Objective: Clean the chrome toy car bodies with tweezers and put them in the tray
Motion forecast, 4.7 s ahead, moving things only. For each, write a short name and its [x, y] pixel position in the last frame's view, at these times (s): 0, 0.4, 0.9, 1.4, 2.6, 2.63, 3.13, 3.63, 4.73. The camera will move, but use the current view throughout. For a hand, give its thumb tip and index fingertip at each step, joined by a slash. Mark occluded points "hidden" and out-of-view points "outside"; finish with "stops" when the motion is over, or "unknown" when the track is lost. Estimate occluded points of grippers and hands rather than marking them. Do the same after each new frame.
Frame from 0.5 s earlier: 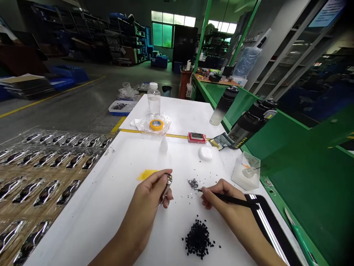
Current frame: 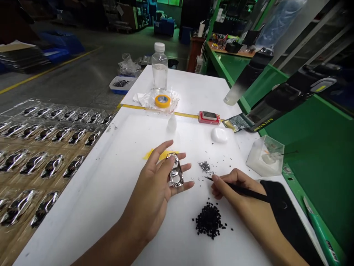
black tweezers: [239, 190] [252, 188] [278, 202] [284, 211] [272, 203] [269, 204] [271, 205] [263, 221] [266, 224]
chrome toy car body: [175, 171] [178, 171] [200, 182] [197, 184] [173, 167] [173, 167] [179, 172] [187, 179] [196, 189]
left hand: [177, 153]/[175, 143] [194, 175]/[199, 174] [224, 202]/[225, 196] [221, 197]/[224, 193] [191, 163]/[188, 179] [192, 162]/[188, 179] [198, 169]/[197, 180] [208, 176]/[209, 183] [213, 177]/[221, 186]
right hand: [212, 175]/[218, 187] [216, 178]/[220, 189] [240, 196]/[248, 211] [241, 196]/[252, 211] [225, 183]/[232, 193] [225, 183]/[233, 193] [228, 189]/[232, 199] [237, 207]/[236, 209] [227, 193]/[237, 210]

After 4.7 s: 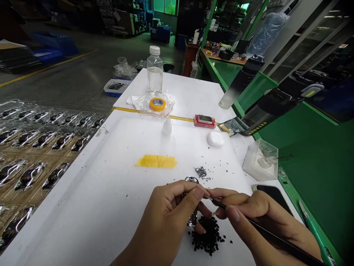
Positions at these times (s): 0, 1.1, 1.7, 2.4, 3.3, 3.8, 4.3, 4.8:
black tweezers: [265, 233] [279, 226] [280, 228] [243, 168] [169, 163] [179, 156] [259, 236] [254, 238]
chrome toy car body: [191, 201] [193, 189] [190, 187] [197, 219] [217, 227] [228, 231] [198, 208] [197, 210]
left hand: [210, 186]/[219, 196] [206, 201]/[213, 195] [203, 200]/[212, 197] [218, 213]/[222, 242] unknown
right hand: [226, 205]/[237, 225] [241, 205]/[250, 224] [239, 206]/[245, 213] [196, 158]/[205, 162] [145, 162]/[154, 169] [158, 154]/[169, 165] [221, 221]/[238, 242] [218, 218]/[228, 230]

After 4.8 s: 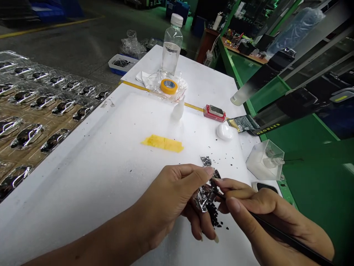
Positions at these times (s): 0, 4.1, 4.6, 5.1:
black tweezers: [265, 225] outside outside [250, 221]
chrome toy car body: [206, 192] [213, 188] [200, 173] [179, 157]
left hand: [216, 164]/[221, 192] [222, 169]/[204, 150] [201, 145]/[205, 155] [198, 154]/[205, 152]
right hand: [226, 203]/[236, 215] outside/[325, 161] [250, 232]/[246, 190] [220, 208]/[226, 202]

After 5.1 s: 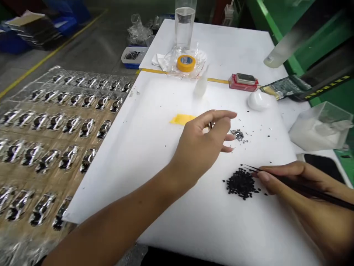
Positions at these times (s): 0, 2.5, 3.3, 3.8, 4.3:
black tweezers: [299, 186] [210, 114] [275, 141] outside outside
chrome toy car body: [211, 126] hidden [238, 137] [243, 131] [247, 129]
right hand: [259, 175]/[265, 171] [178, 116]/[187, 121] unknown

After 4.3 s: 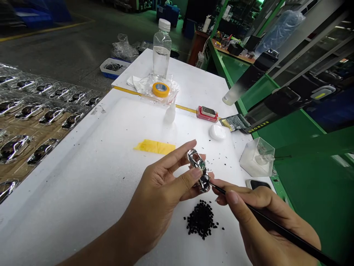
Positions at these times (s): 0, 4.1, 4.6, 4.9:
black tweezers: [268, 220] hidden hidden [258, 179]

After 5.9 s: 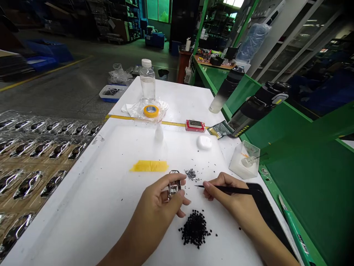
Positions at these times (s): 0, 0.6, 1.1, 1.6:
black tweezers: [225, 189] [223, 203] [227, 216] hidden
chrome toy car body: [174, 185] [162, 183] [164, 181] [190, 186]
left hand: [188, 187]/[184, 174] [175, 179]/[177, 179] [177, 180]/[180, 182] [190, 202]/[204, 199]
right hand: [204, 181]/[209, 191] [198, 196]/[202, 198] [199, 201]/[202, 201] unknown

